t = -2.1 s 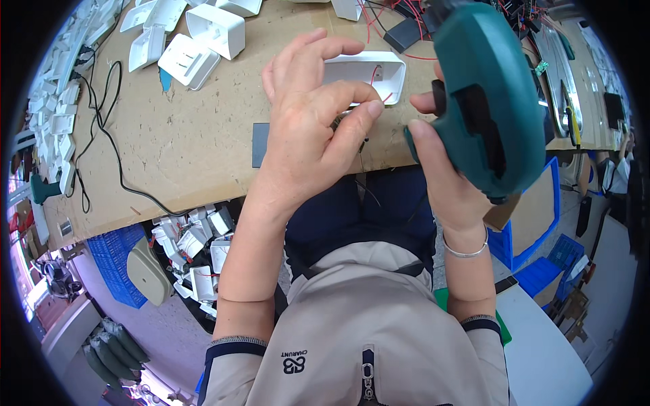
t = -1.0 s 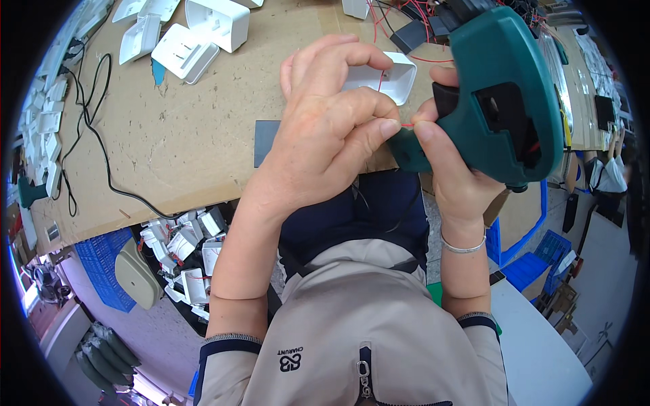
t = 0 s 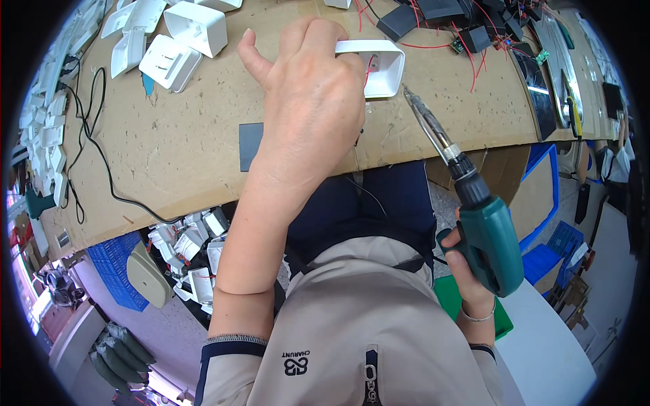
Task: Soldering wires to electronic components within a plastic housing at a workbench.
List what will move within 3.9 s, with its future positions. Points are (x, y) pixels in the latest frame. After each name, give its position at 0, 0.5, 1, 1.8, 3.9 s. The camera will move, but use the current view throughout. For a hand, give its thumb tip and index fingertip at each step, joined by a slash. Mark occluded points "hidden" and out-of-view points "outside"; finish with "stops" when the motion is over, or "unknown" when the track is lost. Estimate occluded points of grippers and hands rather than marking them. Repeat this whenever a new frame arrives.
green soldering gun: (484, 228) (477, 203) (477, 188) (470, 183) (468, 182)
right hand: (445, 250)/(470, 209) (439, 238)/(465, 192) (440, 227)/(472, 177) (437, 230)/(467, 176) (431, 230)/(461, 178)

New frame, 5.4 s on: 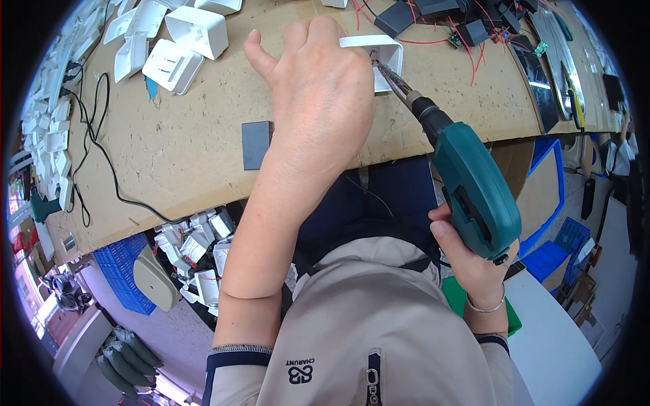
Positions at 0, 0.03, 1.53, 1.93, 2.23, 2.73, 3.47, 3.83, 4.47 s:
green soldering gun: (472, 177) (472, 178) (505, 203) (521, 196) (520, 197) (523, 192) (538, 191) (533, 151) (533, 133)
white plastic housing: (370, 62) (369, 62) (366, 61) (361, 58) (359, 55) (358, 56) (216, 63) (132, 304) (228, 303)
black module with circuit board and red wires: (257, 145) (257, 145) (256, 144) (250, 139) (245, 133) (249, 133) (235, 164) (164, 312) hidden
left hand: (355, 66)/(343, 67) (355, 66)/(343, 67) (353, 66)/(344, 66) (350, 61)/(339, 55) (351, 61)/(338, 52) (356, 74)/(335, 39) (228, 126)/(234, 53) (147, 326)/(127, 284) (219, 298)/(214, 305)
right hand: (436, 226)/(465, 171) (436, 226)/(465, 172) (453, 245)/(481, 189) (478, 235)/(503, 175) (480, 236)/(502, 175) (485, 230)/(507, 171) (496, 212)/(527, 156) (482, 170)/(495, 144) (481, 162)/(483, 147)

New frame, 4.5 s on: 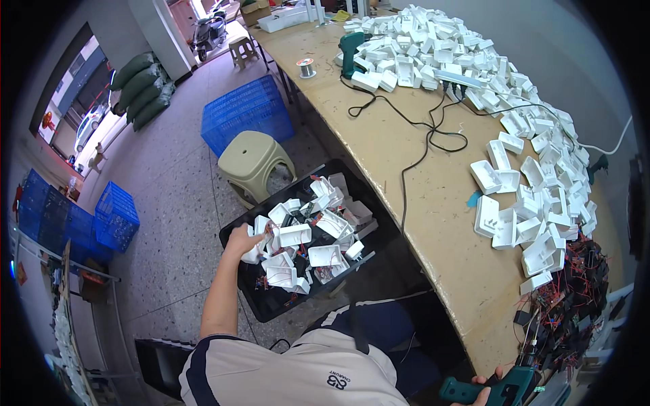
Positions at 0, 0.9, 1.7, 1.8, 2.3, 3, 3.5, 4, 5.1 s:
green soldering gun: (511, 388) outside outside outside outside outside outside (505, 382) (509, 355)
white plastic housing: (486, 216) (484, 226) (487, 319) (494, 325) (499, 311) stops
black module with circuit board and red wires: hidden hidden hidden hidden hidden (561, 295) (553, 197) (452, 192) (456, 265)
left hand: (262, 237)/(248, 227) (469, 221)/(493, 219) (491, 325)/(508, 310) (495, 325)/(512, 314) (502, 314)/(508, 305) (574, 281)/(570, 288) (585, 157)/(587, 154) (491, 235)/(500, 238) (479, 327)/(479, 325)
right hand: (485, 380)/(487, 380) (485, 397)/(490, 395) (486, 401)/(493, 392) outside/(492, 394) outside/(493, 397) outside/(489, 404) outside/(492, 402) (487, 382)/(507, 362) (497, 356)/(510, 338)

